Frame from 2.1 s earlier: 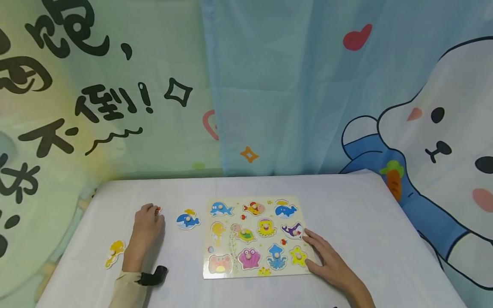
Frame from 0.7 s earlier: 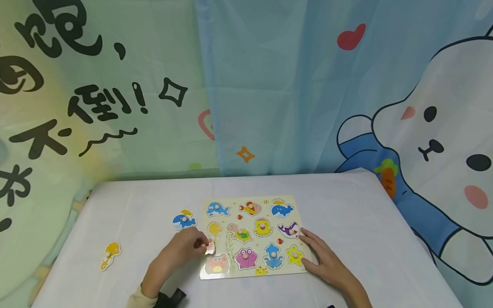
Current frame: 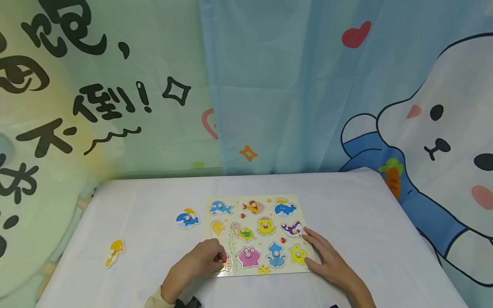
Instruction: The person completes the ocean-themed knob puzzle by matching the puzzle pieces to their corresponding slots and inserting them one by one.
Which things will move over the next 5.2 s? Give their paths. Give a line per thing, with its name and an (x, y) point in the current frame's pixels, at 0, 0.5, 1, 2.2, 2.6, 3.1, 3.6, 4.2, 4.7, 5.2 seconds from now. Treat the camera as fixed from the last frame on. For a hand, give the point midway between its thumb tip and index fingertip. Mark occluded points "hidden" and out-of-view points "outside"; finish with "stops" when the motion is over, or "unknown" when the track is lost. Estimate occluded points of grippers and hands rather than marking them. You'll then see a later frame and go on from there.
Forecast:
yellow seahorse puzzle piece: (115, 252) (115, 252) (115, 252) (115, 252) (115, 252) (115, 252) (115, 251) (116, 249) (126, 238) (187, 237)
left hand: (234, 259) (235, 260) (237, 261) (247, 256) (217, 253) (134, 245) (131, 249) (129, 251) (142, 239) (199, 237)

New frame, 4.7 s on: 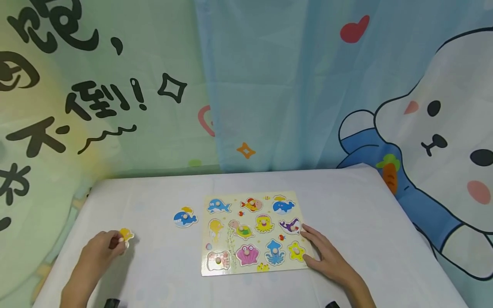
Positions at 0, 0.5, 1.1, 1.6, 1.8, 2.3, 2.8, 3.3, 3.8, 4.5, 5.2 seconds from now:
yellow seahorse puzzle piece: (123, 239) (185, 236) (217, 231) stops
left hand: (139, 238) (197, 236) (226, 230) (226, 230) (227, 229) (228, 229) (228, 229) (228, 229) (227, 228) (197, 213) (198, 215)

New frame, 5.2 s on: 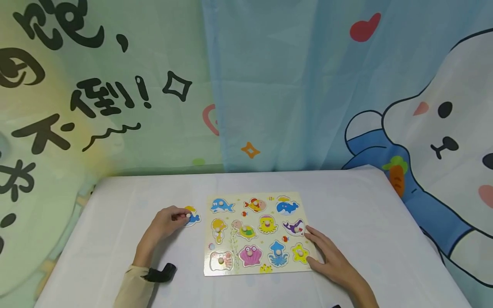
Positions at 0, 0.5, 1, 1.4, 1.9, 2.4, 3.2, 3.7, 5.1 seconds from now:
blue whale puzzle piece: (190, 216) (190, 216) (189, 213) (191, 213) (195, 216) (197, 216) (205, 218) (210, 218) (235, 215)
left hand: (201, 215) (201, 214) (201, 213) (202, 212) (205, 214) (209, 215) (217, 218) (221, 218) (245, 214)

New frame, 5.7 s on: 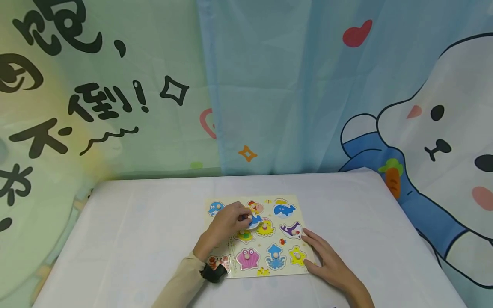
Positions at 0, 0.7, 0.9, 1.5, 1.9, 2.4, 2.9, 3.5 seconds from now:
blue whale puzzle piece: (253, 219) (279, 212) (283, 210) (286, 209) (287, 209) (289, 209) (292, 210) (288, 208)
left hand: (261, 217) (286, 212) (289, 209) (294, 208) stops

